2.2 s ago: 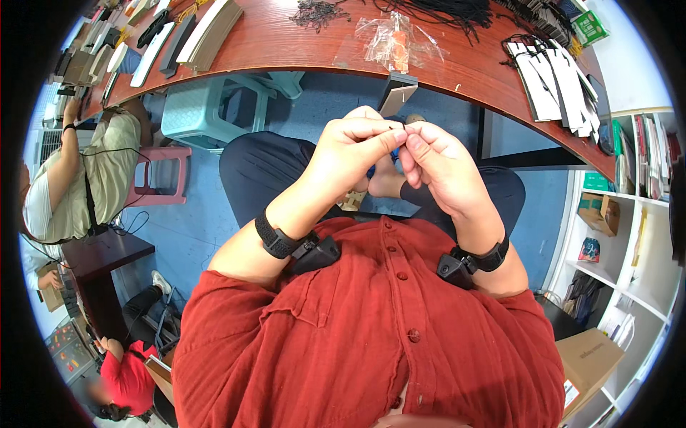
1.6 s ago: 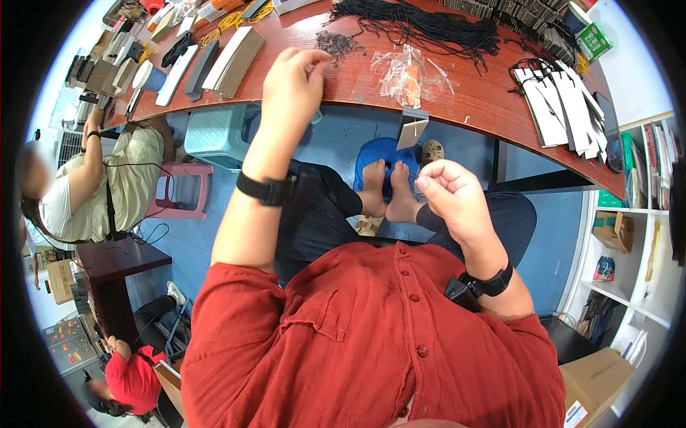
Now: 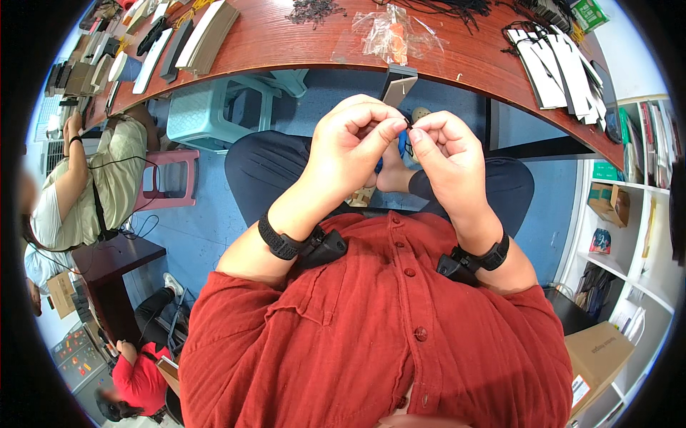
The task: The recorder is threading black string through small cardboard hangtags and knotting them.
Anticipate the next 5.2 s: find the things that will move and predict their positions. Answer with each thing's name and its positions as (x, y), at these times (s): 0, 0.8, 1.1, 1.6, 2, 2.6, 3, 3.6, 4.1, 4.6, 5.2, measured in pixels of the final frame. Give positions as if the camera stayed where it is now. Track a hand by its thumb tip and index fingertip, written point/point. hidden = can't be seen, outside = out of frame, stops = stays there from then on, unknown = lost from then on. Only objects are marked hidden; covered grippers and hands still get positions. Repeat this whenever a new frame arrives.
black string: (408, 124) (412, 128) (418, 120) (415, 128) (415, 131) (408, 132) (398, 120) (405, 166) (391, 165) (402, 150) (393, 154)
left hand: (397, 127)/(397, 127) (404, 143)/(395, 119) (402, 139)/(394, 141) (406, 137)/(394, 132) (404, 140)/(402, 135) (397, 130)/(397, 129) (400, 131)/(405, 117) (401, 159)/(398, 162) (393, 171)/(384, 175) (379, 158)/(378, 156) (387, 159)/(386, 160)
right hand: (414, 132)/(414, 135) (419, 130)/(415, 132) (425, 127)/(424, 129) (420, 132)/(422, 138) (421, 131)/(418, 131) (409, 137)/(407, 136) (414, 133)/(409, 132) (413, 144)/(418, 144) (401, 165)/(396, 161) (395, 147)/(394, 145) (407, 165)/(413, 163)

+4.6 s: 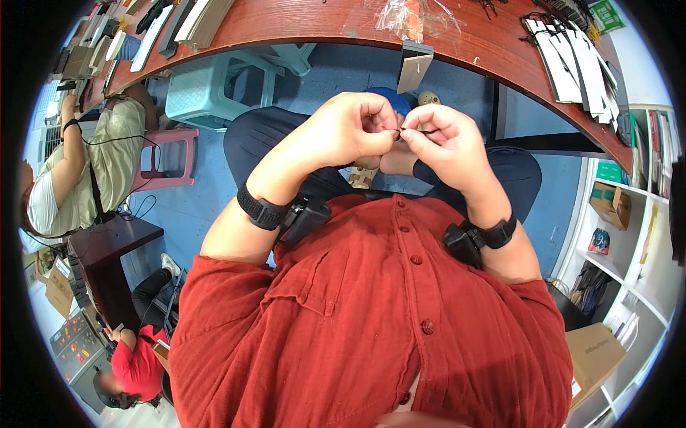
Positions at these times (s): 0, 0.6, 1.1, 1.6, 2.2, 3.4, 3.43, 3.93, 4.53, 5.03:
black string: (413, 132) (404, 135) (426, 131) (426, 121) (416, 115) (403, 116) (404, 117) (412, 119) (403, 126) (412, 118)
left hand: (388, 139)/(387, 136) (397, 140)/(396, 141) (401, 138)/(395, 133) (398, 128)/(396, 122) (397, 119)/(394, 115) (399, 125)/(402, 112) (399, 126)/(402, 112) (396, 124)/(406, 111) (403, 137)/(410, 112) (392, 123)/(392, 122)
right hand: (407, 128)/(405, 126) (419, 147)/(426, 145) (413, 134)/(414, 133) (418, 123)/(419, 118) (424, 117)/(422, 114) (420, 122)/(418, 112) (419, 122)/(417, 112) (417, 124)/(415, 120) (411, 128)/(408, 126) (460, 100)/(448, 106)

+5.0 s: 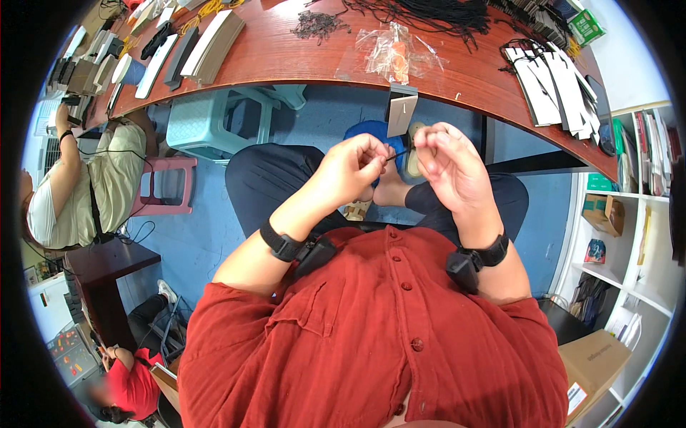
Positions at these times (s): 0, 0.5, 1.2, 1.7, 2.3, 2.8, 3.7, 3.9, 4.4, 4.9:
cardboard hangtag with white face: (401, 116) (401, 116) (401, 115) (405, 111) (411, 140) (381, 134) (392, 180) (404, 198) (543, 59) (521, 62)
black string: (400, 154) (404, 140) (406, 131) (409, 136) (406, 145) (414, 165) (392, 168) (385, 164) hidden hidden
small stack of cardboard hangtags: hidden hidden hidden hidden hidden hidden hidden hidden (209, 36) (365, 108)
left hand: (382, 159)/(382, 158) (383, 168)/(384, 163) (386, 131)/(387, 104) (389, 122)/(393, 112) (401, 119)/(400, 123) (406, 164)/(416, 161) (385, 149)/(384, 154) (366, 128)/(365, 134) (209, 34)/(197, 27) (357, 118)/(357, 113)
right hand: (442, 136)/(432, 143) (412, 129)/(409, 121) (405, 141)/(412, 112) (415, 148)/(411, 163) (413, 148)/(419, 167) (406, 159)/(408, 174) (400, 159)/(394, 171) (393, 199)/(407, 191) (544, 75)/(558, 49) (430, 135)/(428, 118)

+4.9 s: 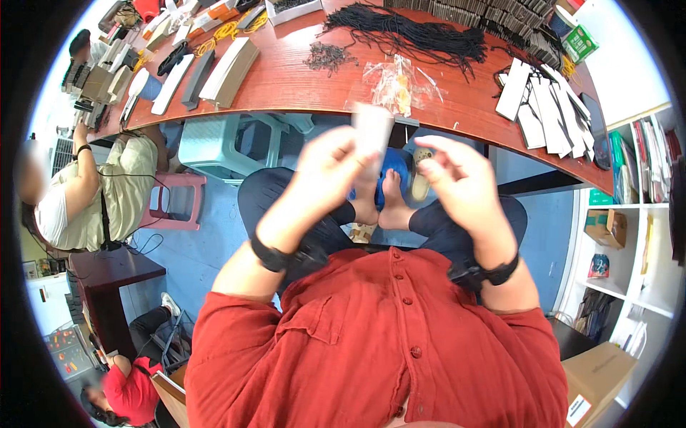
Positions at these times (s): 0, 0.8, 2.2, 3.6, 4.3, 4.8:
small stack of cardboard hangtags: (371, 137) (404, 145) (403, 136) stops
black string: hidden hidden (448, 159) (405, 192) (410, 187) (420, 175)
left hand: (364, 146)/(364, 142) (399, 149)/(395, 151) (322, 117)/(339, 117) (339, 84)/(334, 83) (326, 64)/(318, 61) (393, 154)/(390, 140)
right hand: (430, 162)/(428, 147) (437, 69)/(439, 62) (538, 169)/(533, 175) (409, 186)/(405, 188) (417, 183)/(417, 186) (426, 178)/(423, 182)

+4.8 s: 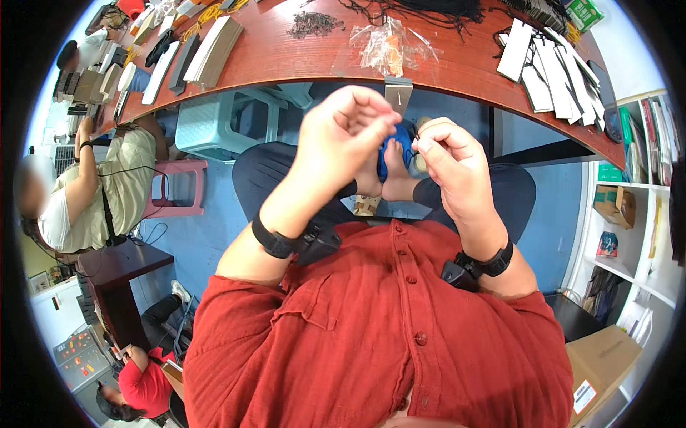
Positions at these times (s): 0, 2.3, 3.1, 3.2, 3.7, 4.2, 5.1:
black string: (416, 139) (398, 161) (402, 165) (406, 148) (390, 161) (402, 168) (401, 173)
left hand: (385, 117)/(381, 103) (388, 148)/(387, 151) (403, 134)/(409, 126) (398, 126)/(405, 121) (389, 126)/(395, 130) (407, 174)/(406, 180) (396, 182)/(395, 187)
right hand: (422, 142)/(419, 147) (406, 165)/(406, 164) (411, 140)/(407, 140) (414, 135)/(409, 136) (399, 136)/(395, 146) (409, 156)/(412, 155) (407, 170)/(402, 162)

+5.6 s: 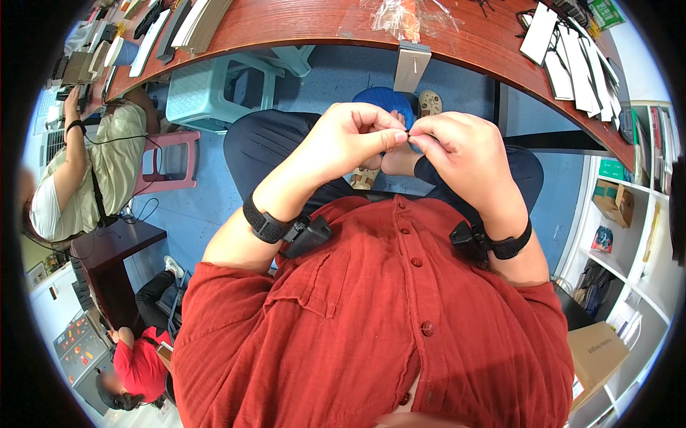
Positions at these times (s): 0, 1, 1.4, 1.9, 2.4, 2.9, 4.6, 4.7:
black string: (408, 136) (434, 119) (423, 128) (419, 124) (411, 126) (418, 120) (418, 85) (418, 84)
left hand: (402, 136)/(400, 139) (405, 126)/(399, 119) (405, 125)/(410, 116) (406, 114)/(405, 111) (405, 120)/(406, 118) (397, 121)/(393, 106) (393, 102)/(393, 68) (399, 97)/(402, 54)
right hand: (420, 139)/(422, 134) (422, 117)/(425, 121) (419, 124)/(420, 123) (426, 127)/(423, 124) (417, 127)/(417, 127) (421, 124)/(423, 122) (415, 97)/(416, 80) (418, 97)/(425, 69)

